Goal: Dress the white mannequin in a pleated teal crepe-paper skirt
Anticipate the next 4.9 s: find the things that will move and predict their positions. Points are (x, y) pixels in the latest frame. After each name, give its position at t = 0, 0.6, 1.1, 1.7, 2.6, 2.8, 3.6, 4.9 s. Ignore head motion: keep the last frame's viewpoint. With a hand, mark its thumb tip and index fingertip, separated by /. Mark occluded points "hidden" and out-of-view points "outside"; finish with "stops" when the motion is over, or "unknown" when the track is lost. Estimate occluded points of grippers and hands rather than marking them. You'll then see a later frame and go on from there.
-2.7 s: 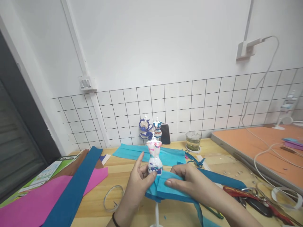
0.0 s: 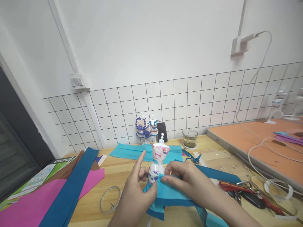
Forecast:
left hand: (155, 181)/(143, 152) (155, 181)/(141, 152) (154, 177)/(141, 152) (156, 179)/(144, 152) (155, 181)/(156, 164) (157, 178)/(158, 166) (153, 175)/(155, 167) (154, 180)/(153, 164)

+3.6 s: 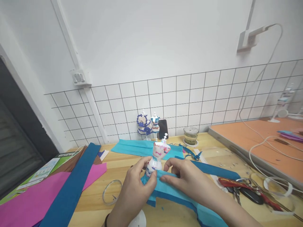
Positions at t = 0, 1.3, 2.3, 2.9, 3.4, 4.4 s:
left hand: (154, 170)/(156, 162) (156, 174)/(155, 159) (157, 172)/(156, 164) (156, 171)/(155, 162) (158, 171)/(156, 161) (161, 176)/(156, 161)
right hand: (163, 177)/(167, 177) (164, 175)/(166, 180) (164, 176)/(168, 180) (164, 178)/(164, 184) (162, 175)/(164, 179) (163, 175)/(167, 176)

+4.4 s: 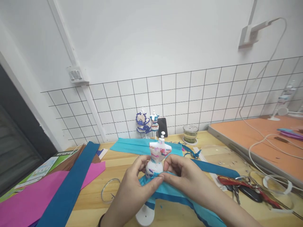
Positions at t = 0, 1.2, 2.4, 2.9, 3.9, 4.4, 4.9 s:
small white mannequin on a stand: (155, 168) (145, 160) (146, 165) (145, 164) (148, 167) stops
teal crepe-paper strip with dark edge: (173, 192) (149, 177) (167, 196) (167, 193) (169, 201) (170, 200) (171, 199)
left hand: (160, 175)/(155, 160) (150, 164)/(146, 159) (149, 175)/(147, 158) (148, 172)/(146, 155) (151, 175)/(149, 158) stops
right hand: (161, 174)/(166, 175) (158, 188)/(155, 195) (154, 182)/(160, 180) (155, 175)/(158, 179) (157, 180)/(158, 187) (155, 180)/(155, 187) (157, 177)/(159, 181)

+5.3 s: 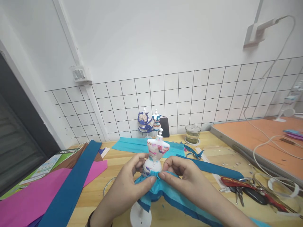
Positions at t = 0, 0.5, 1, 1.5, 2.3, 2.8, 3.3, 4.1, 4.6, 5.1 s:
small white mannequin on a stand: (152, 166) (145, 161) (145, 160) (142, 162) (154, 171) stops
teal crepe-paper strip with dark edge: (174, 197) (165, 177) (153, 179) (150, 184) (173, 206) (171, 201) (172, 202) (171, 202) (173, 192) (173, 197)
left hand: (154, 176)/(154, 159) (152, 160)/(146, 160) (152, 160)/(146, 162) (147, 163)/(143, 158) (157, 176)/(156, 163) (155, 172)/(155, 164) (161, 184)/(159, 161) (159, 177)/(160, 161) (158, 180)/(156, 161) (160, 180)/(159, 160)
right hand: (160, 172)/(165, 177) (159, 179)/(158, 170) (160, 191)/(154, 197) (161, 187)/(154, 191) (157, 189)/(163, 188) (161, 180)/(163, 187) (163, 178)/(165, 188) (164, 178)/(167, 187) (165, 173)/(168, 181) (165, 176)/(167, 184)

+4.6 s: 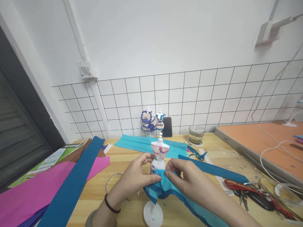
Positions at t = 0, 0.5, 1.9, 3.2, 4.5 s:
small white mannequin on a stand: (158, 166) (158, 168) (157, 171) (148, 159) (154, 174)
teal crepe-paper strip with dark edge: (176, 191) (176, 196) (175, 197) (157, 174) (174, 206)
left hand: (161, 178)/(159, 159) (163, 178)/(163, 159) (160, 183)/(164, 161) (156, 160)/(153, 159) (158, 181)/(161, 165)
right hand: (169, 171)/(171, 180) (168, 174)/(170, 182) (165, 179)/(170, 185) (164, 187)/(158, 191) (162, 190)/(169, 189)

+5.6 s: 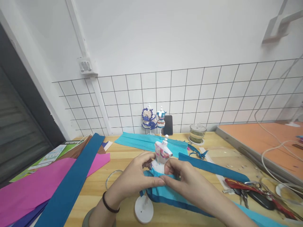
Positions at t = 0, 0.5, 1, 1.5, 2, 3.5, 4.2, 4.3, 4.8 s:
teal crepe-paper strip with dark edge: (174, 197) (173, 197) (178, 198) (173, 201) (173, 200) (174, 203) (174, 199) (174, 199) (174, 196)
left hand: (167, 183)/(165, 160) (165, 182)/(166, 161) (160, 182)/(163, 159) (156, 183)/(161, 158) (157, 184)/(161, 164) (158, 185)/(164, 162) (158, 185)/(164, 167) (158, 184)/(164, 166) (162, 183)/(165, 163)
right hand: (165, 177)/(170, 180) (167, 180)/(170, 177) (165, 179)/(171, 186) (164, 183)/(161, 189) (164, 179)/(164, 186) (166, 186)/(164, 194) (165, 182)/(169, 187) stops

